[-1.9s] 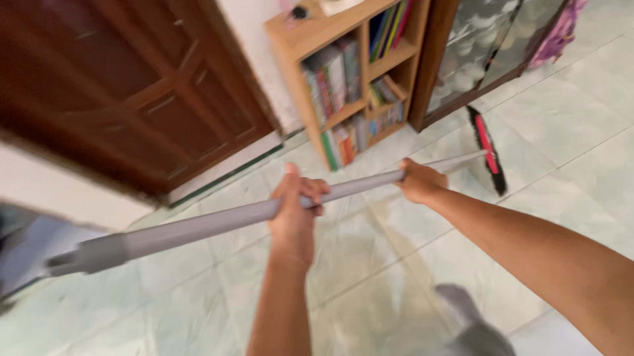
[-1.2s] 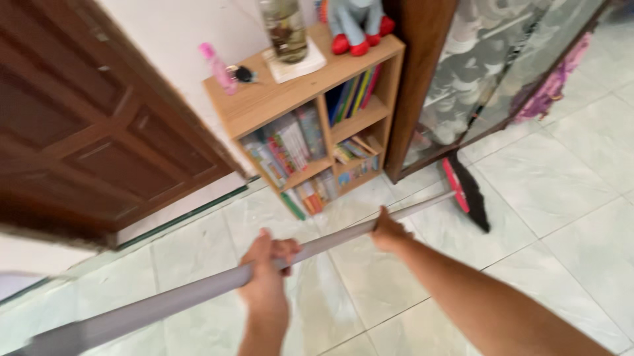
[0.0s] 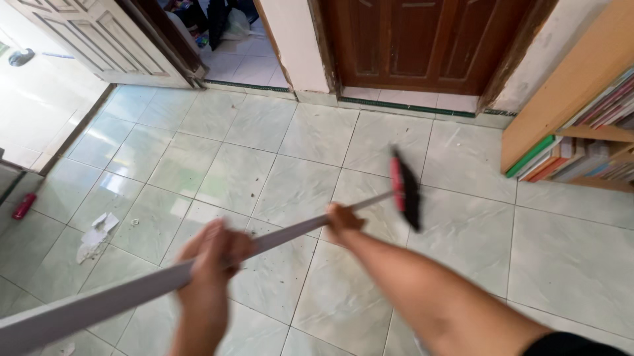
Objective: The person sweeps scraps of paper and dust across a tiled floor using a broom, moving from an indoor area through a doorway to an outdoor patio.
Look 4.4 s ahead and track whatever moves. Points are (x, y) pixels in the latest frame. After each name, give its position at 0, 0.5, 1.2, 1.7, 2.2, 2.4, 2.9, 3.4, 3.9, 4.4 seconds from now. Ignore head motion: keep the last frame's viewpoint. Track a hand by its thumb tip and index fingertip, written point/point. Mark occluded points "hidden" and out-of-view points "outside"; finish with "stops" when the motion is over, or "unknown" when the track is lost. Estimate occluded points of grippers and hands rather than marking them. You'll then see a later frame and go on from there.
broom with grey handle and red-black head: (297, 229) (273, 169) (286, 177) (349, 151) (269, 169) (215, 168) (243, 264) outside outside (329, 251)
left hand: (216, 223)/(232, 253) (115, 121)/(148, 167) (202, 159)/(213, 186) (278, 115)/(295, 143) (189, 143)/(210, 168) (83, 147)/(124, 180) outside unknown
right hand: (331, 215)/(331, 217) (315, 175)/(319, 171) (314, 180)/(315, 175) (387, 159)/(390, 153) (290, 170)/(294, 169) (242, 172)/(246, 169) (253, 252)/(258, 240) outside outside (292, 249)/(291, 253)

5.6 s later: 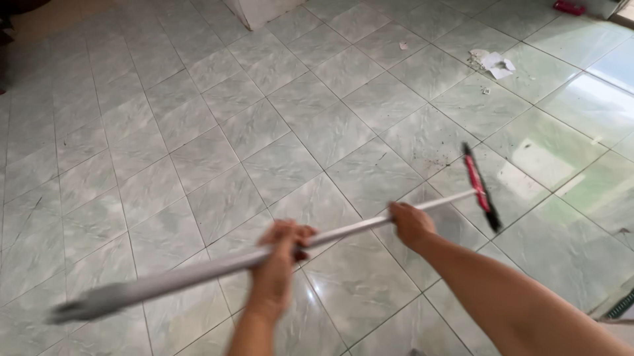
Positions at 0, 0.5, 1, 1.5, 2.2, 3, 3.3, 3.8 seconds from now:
broom with grey handle and red-black head: (357, 227) (150, 242) (247, 125) (376, 106) (83, 139) (249, 96) (372, 69) (334, 41)
left hand: (292, 220)/(299, 238) outside (183, 63)/(180, 78) (333, 71)/(332, 83) outside (190, 46)/(189, 57) (339, 24)/(341, 33) outside/(285, 1)
right hand: (399, 220)/(395, 217) (207, 233)/(204, 229) (277, 150)/(273, 148) (411, 119)/(408, 120) (151, 155)/(153, 152) (284, 116)/(281, 118) (403, 93)/(398, 95) (368, 68)/(364, 67)

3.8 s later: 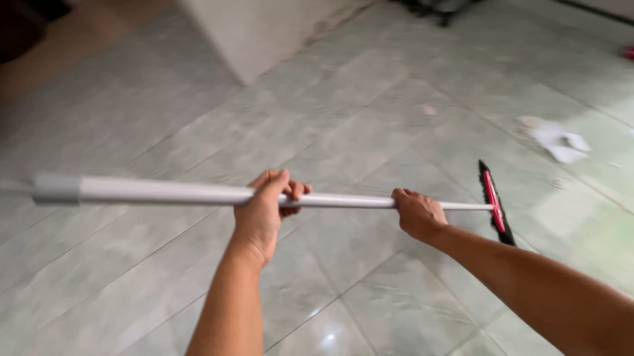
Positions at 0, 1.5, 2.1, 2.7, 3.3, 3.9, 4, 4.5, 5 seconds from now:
broom with grey handle and red-black head: (359, 202) (493, 155) (271, 134) (154, 222) (315, 90) (451, 81) (409, 75) (142, 152) (155, 186)
left hand: (284, 171)/(284, 193) (459, 114)/(455, 127) (191, 97)/(188, 117) (51, 206)/(58, 222) (263, 38)/(264, 46) (405, 45)/(405, 55) (361, 39)/(362, 47) (25, 148)/(29, 158) (68, 180)/(74, 188)
right hand: (403, 208)/(398, 203) (520, 168)/(510, 170) (322, 144)/(315, 142) (207, 217)/(199, 219) (347, 114)/(343, 114) (495, 100)/(486, 99) (454, 90)/(447, 89) (204, 149)/(195, 150) (201, 183)/(197, 185)

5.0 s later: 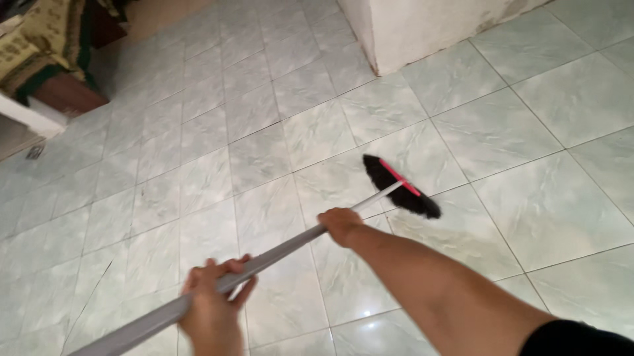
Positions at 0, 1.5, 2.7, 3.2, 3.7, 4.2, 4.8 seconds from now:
broom with grey handle and red-black head: (292, 244) (480, 118) outside outside outside outside outside
left hand: (209, 258)/(216, 274) (430, 86)/(426, 110) (629, 161)/(622, 179) outside outside outside outside
right hand: (331, 226)/(325, 226) (518, 126)/(506, 118) outside (571, 46)/(557, 39) outside outside outside

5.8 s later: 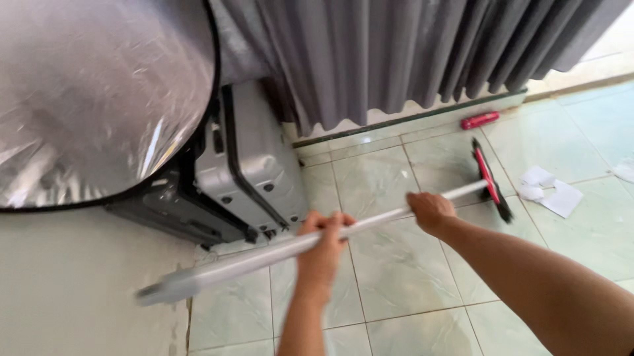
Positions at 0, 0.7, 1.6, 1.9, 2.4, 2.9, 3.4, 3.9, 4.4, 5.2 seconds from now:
broom with grey handle and red-black head: (381, 219) (295, 125) (486, 66) (567, 31) outside outside outside outside outside outside
left hand: (339, 218)/(337, 233) (241, 67)/(236, 79) (471, 11)/(464, 23) outside outside outside outside outside unknown
right hand: (416, 208)/(412, 206) (330, 148)/(324, 144) (503, 94)/(496, 92) (582, 90)/(581, 85) outside outside outside (600, 234)/(607, 239) outside outside

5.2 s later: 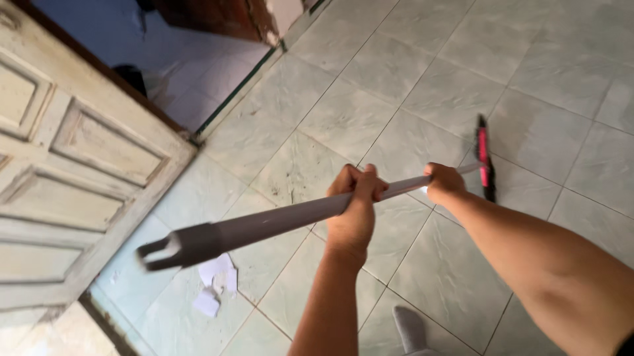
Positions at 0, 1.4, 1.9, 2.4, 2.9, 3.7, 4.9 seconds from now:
broom with grey handle and red-black head: (404, 186) (350, 199) outside outside (345, 119) (369, 52) (155, 138)
left hand: (366, 175)/(362, 197) (263, 206)/(279, 230) outside outside (227, 85)/(254, 130) outside/(322, 4) outside
right hand: (430, 187)/(424, 181) (385, 182)/(379, 181) outside (229, 291)/(227, 291) (377, 120)/(378, 115) (397, 77)/(394, 76) (218, 136)/(216, 138)

